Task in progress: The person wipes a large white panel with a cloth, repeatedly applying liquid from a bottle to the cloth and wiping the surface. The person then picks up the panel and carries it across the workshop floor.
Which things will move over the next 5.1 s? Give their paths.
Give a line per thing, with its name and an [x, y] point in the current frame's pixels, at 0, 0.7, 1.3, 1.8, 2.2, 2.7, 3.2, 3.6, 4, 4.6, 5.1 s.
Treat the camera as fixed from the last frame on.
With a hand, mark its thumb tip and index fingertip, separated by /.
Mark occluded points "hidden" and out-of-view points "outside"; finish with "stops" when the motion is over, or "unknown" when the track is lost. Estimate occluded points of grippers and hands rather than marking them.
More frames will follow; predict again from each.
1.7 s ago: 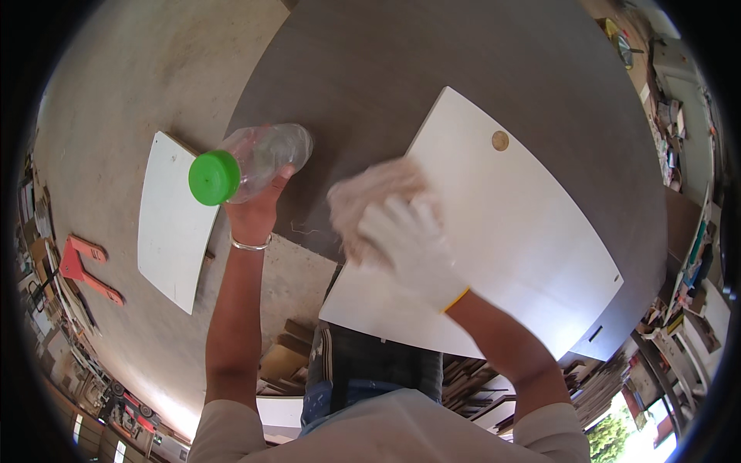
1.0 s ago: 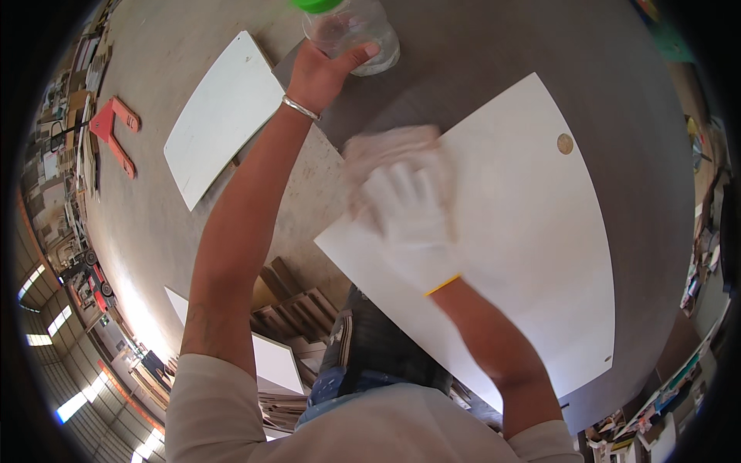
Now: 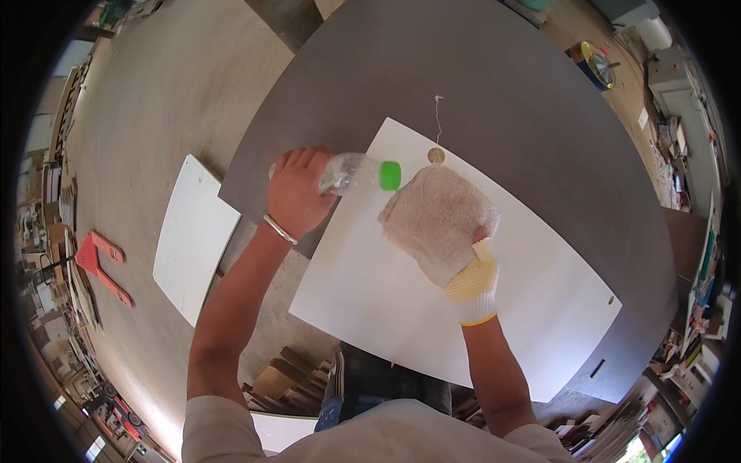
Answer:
clear plastic bottle with green cap: [333, 175] [393, 161] [311, 117] stops
beige cloth rag: [438, 220] [450, 197] [562, 249] [422, 125] [573, 249] [613, 294] [622, 302] [579, 260] [615, 305] [600, 329] [590, 344]
left hand: [334, 186]/[332, 160] [352, 165]/[365, 159] [312, 138]/[287, 110] [365, 240]/[358, 204] [365, 249]/[362, 214] [349, 236]/[347, 204] [526, 301]/[538, 275] [521, 303]/[534, 276] [529, 303]/[541, 277] [521, 303]/[531, 275] [521, 300]/[537, 274]
right hand: [476, 229]/[455, 212] [472, 202]/[440, 177] [581, 275]/[569, 250] [410, 150]/[414, 128] [553, 253]/[565, 238] [598, 293]/[607, 281] [611, 303]/[616, 298] [565, 278]/[574, 266] [605, 312]/[612, 301] [583, 333]/[594, 320] [579, 339]/[592, 331]

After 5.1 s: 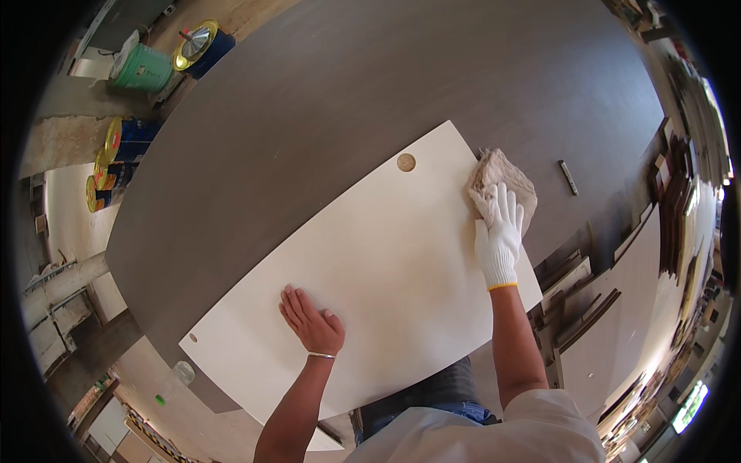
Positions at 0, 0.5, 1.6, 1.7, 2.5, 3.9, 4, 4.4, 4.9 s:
beige cloth rag: [501, 191] [478, 145] [528, 232] [520, 213] [532, 280] [511, 217] [531, 261] [470, 327] [497, 300]
left hand: [325, 310]/[298, 288] [321, 303]/[294, 281] [318, 289]/[296, 270] [315, 288]/[294, 270] [300, 282]/[279, 264] [295, 280]/[273, 262] [294, 281]/[273, 263] [298, 282]/[278, 264] [290, 278]/[270, 260]
right hand: [478, 210]/[478, 182] [450, 167]/[461, 139] [500, 236]/[518, 216] [497, 234]/[516, 214] [511, 297]/[531, 281] [489, 225]/[504, 201] [509, 271]/[528, 251] [446, 349]/[467, 330] [475, 323]/[497, 305]

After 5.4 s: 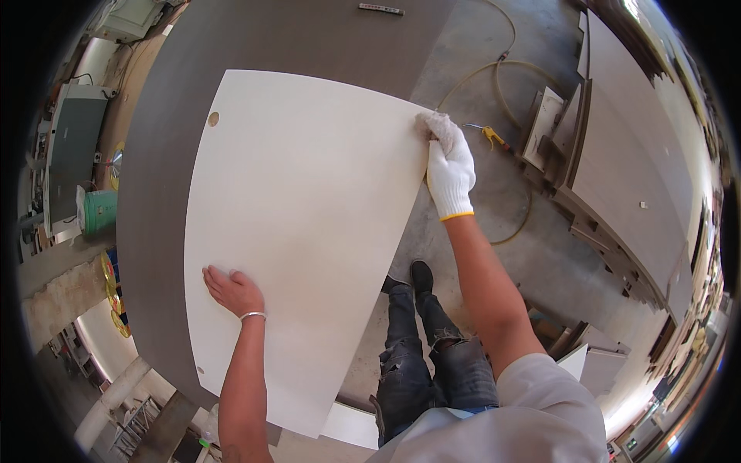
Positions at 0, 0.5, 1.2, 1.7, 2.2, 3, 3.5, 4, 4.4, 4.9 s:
beige cloth rag: [434, 126] [424, 154] [438, 131] [442, 118] [380, 294] [398, 92] [426, 93] [351, 69] [472, 163] [495, 240]
right hand: [426, 144]/[429, 129] [419, 158]/[417, 153] [431, 132]/[435, 114] [438, 126]/[439, 114] [382, 294]/[381, 287] [415, 111]/[407, 82] [421, 106]/[417, 81] [332, 77]/[334, 72] [474, 161]/[472, 151] [537, 243]/[512, 211]

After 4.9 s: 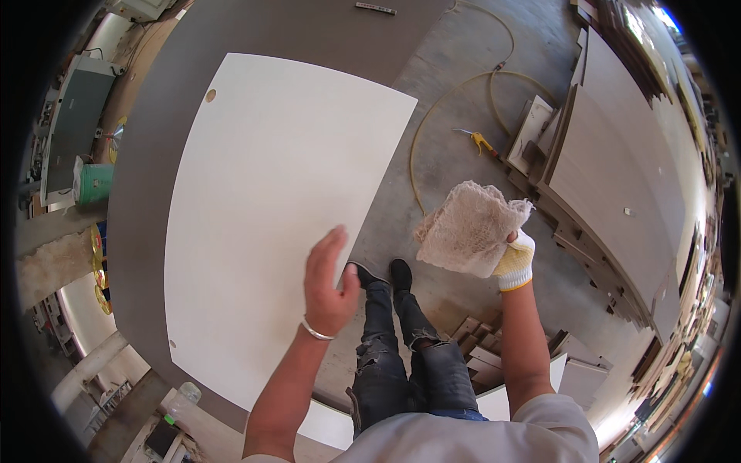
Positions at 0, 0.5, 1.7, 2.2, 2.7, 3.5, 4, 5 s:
beige cloth rag: [471, 229] [494, 280] [477, 271] [425, 270] [410, 281] [490, 296] [476, 310] [502, 270]
left hand: [344, 266]/[340, 233] [400, 287]/[405, 261] [403, 308]/[407, 292] [333, 329]/[333, 310] [331, 340]/[331, 323] [421, 303]/[429, 299] [387, 297]/[396, 304] [388, 310]/[383, 284]
right hand: [513, 234]/[490, 203] [515, 290]/[516, 280] [504, 286]/[481, 250] [450, 264]/[448, 242] [432, 296]/[426, 269] [515, 292]/[505, 271] [494, 296]/[482, 278] [521, 277]/[518, 253]

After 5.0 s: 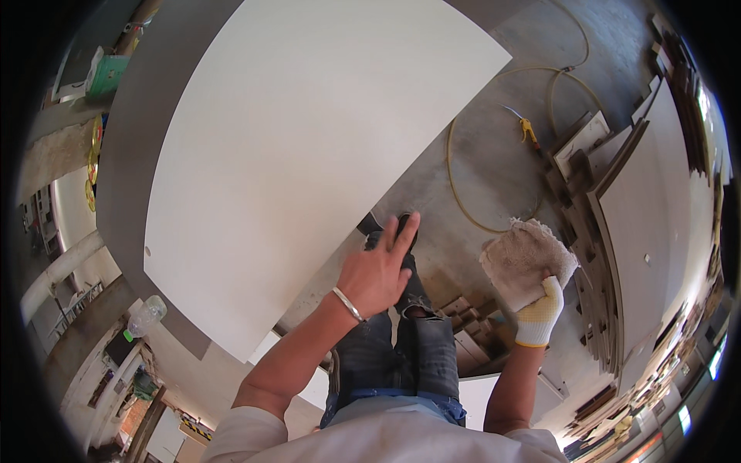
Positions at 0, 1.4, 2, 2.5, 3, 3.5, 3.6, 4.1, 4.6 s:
clear plastic bottle with green cap: [145, 317] [148, 301] [151, 352] [175, 326] [158, 331] stops
beige cloth rag: [527, 263] [243, 298] [199, 307] [212, 326] [308, 293] [379, 190] [316, 272] [388, 181] [467, 84]
left hand: [400, 267]/[403, 236] [162, 293]/[150, 290] [160, 333]/[157, 329] [185, 319]/[171, 315] [195, 328]/[184, 324] [224, 245]/[201, 226] [223, 248]/[199, 229] [220, 253]/[197, 233] [219, 254]/[198, 234]
right hand: [544, 277]/[547, 252] [250, 307]/[248, 276] [198, 311]/[199, 288] [229, 316]/[220, 302] [304, 317]/[302, 294] [351, 236]/[340, 212] [310, 291]/[299, 273] [349, 236]/[339, 214] [434, 134]/[423, 104]

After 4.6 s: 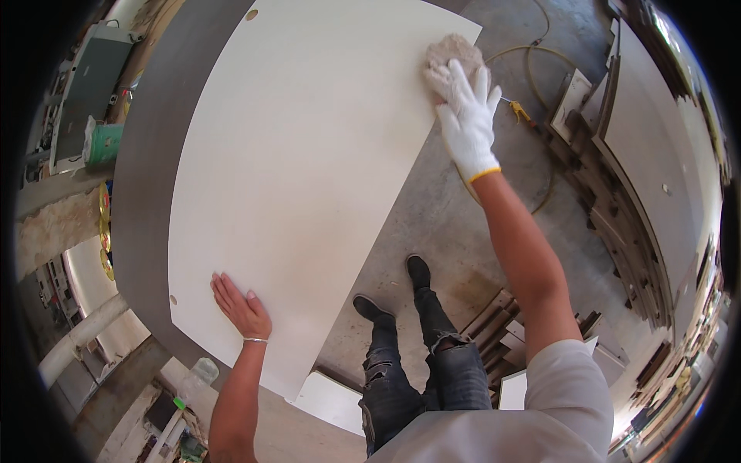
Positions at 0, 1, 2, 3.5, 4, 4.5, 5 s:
beige cloth rag: [453, 66] [375, 248] [410, 172] [350, 287] [366, 250] [356, 279] [331, 330]
right hand: [437, 120]/[420, 94] [373, 272]/[362, 251] [404, 209]/[387, 180] [346, 334]/[331, 318] [370, 280]/[348, 259] [367, 295]/[346, 278] [334, 353]/[320, 336]

